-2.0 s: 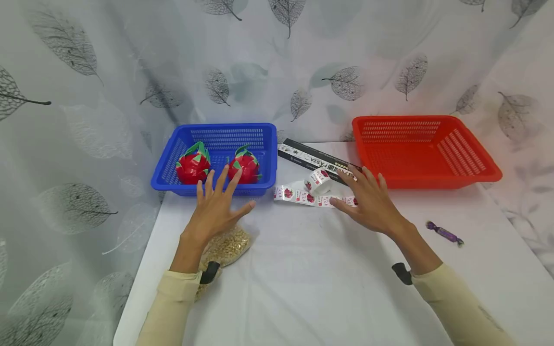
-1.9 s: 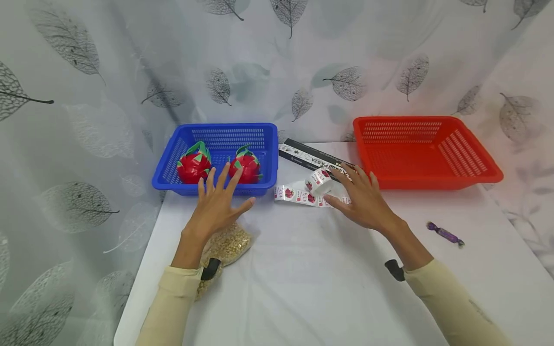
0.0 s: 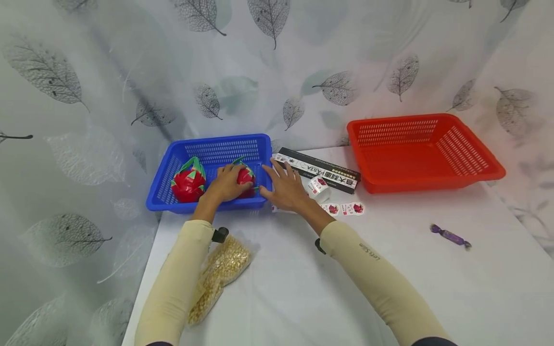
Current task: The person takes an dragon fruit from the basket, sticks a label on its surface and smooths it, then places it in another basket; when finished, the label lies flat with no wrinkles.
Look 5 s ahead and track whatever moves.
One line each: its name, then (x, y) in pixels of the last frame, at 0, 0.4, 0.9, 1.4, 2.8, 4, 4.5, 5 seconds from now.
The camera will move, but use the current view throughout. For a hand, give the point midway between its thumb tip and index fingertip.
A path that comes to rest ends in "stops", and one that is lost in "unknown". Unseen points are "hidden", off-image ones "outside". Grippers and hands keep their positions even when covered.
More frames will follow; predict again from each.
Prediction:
red dragon fruit with green tips: (242, 180) (243, 179) (242, 180) (241, 178) (277, 190) (307, 245) (301, 245) (301, 245)
left hand: (250, 174) (251, 175) (250, 175) (249, 172) (286, 184) (319, 241) (311, 214) (293, 207)
right hand: (264, 175) (265, 176) (265, 175) (265, 175) (309, 159) (341, 196) (348, 203) (345, 204)

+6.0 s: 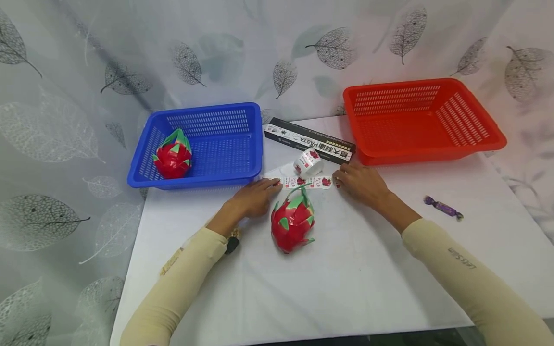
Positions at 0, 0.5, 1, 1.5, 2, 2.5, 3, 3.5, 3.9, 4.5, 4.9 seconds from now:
white label sticker with fruit print: (339, 181) (337, 181) (337, 181) (342, 182) (357, 179) (378, 184) (348, 196) (296, 224) (293, 234) stops
right hand: (339, 182) (337, 181) (341, 182) (348, 182) (360, 183) (383, 182) (353, 189) (311, 211) (307, 223) stops

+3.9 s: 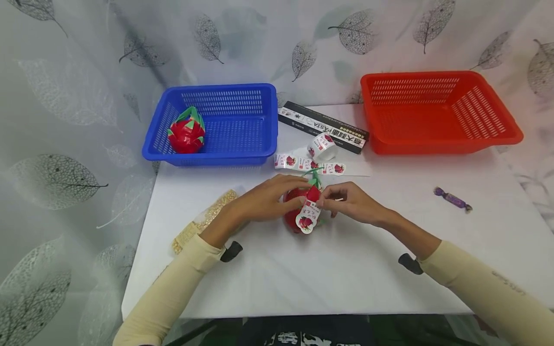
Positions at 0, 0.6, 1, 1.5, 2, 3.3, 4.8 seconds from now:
left hand: (311, 195) (313, 205) (313, 206) (314, 206) (312, 206) (313, 208) (316, 159)
right hand: (322, 207) (321, 208) (320, 208) (321, 204) (318, 203) (318, 215) (303, 203)

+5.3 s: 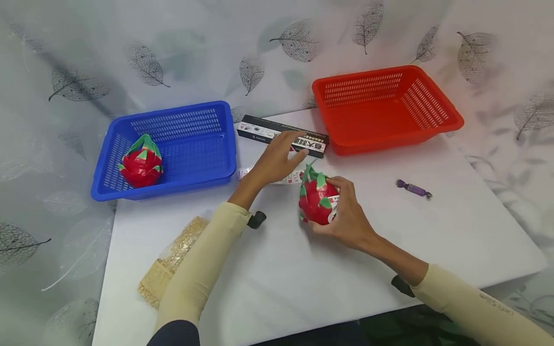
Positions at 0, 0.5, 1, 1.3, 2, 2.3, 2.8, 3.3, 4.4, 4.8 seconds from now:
red dragon fruit with green tips: (318, 199) (358, 158) (367, 100) (352, 103) (343, 119) (346, 123) (346, 124) (345, 123) (346, 122) (342, 125)
white label sticker with fruit print: (333, 208) (377, 167) (381, 104) (362, 102) (352, 117) hidden hidden hidden hidden hidden
left hand: (309, 143) (331, 131) (341, 134) (341, 135) unknown
right hand: (321, 204) (361, 162) (368, 103) (355, 103) (347, 120) (351, 123) (349, 125) (349, 125) (344, 116) (316, 96)

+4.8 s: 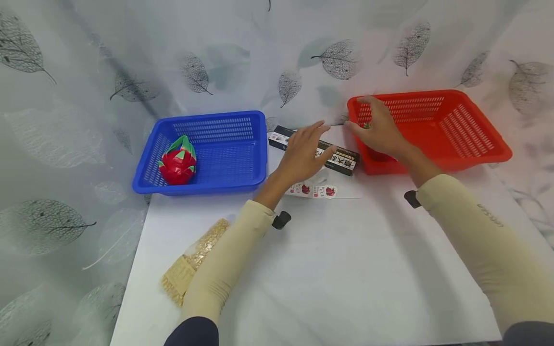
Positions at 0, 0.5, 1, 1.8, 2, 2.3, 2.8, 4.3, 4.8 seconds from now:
red dragon fruit with green tips: (177, 163) (177, 163) (177, 163) (179, 163) (180, 164) (180, 164) (181, 164) (219, 151) (255, 195)
left hand: (334, 137) (266, 122) (216, 129) (186, 153) (186, 153) (188, 154) (188, 154) (228, 140) (267, 185)
right hand: (353, 112) (271, 146) (259, 156) stops

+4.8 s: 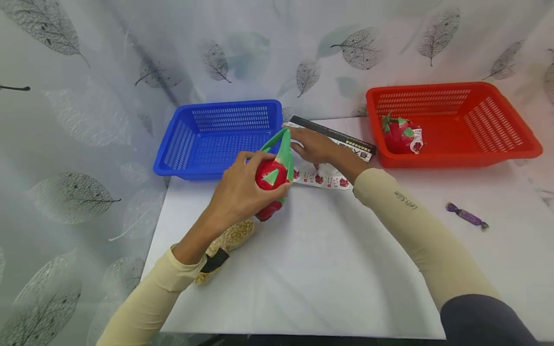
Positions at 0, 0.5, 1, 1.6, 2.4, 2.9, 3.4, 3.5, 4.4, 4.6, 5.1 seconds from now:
red dragon fruit with green tips: (271, 183) (297, 224) (310, 228) (317, 231) (310, 233) stops
left hand: (283, 172) (307, 212) (317, 213) (324, 216) (309, 191) (306, 181) (301, 187) stops
right hand: (286, 142) (284, 144) (283, 144) (283, 145) (302, 144) (327, 166) (334, 181) stops

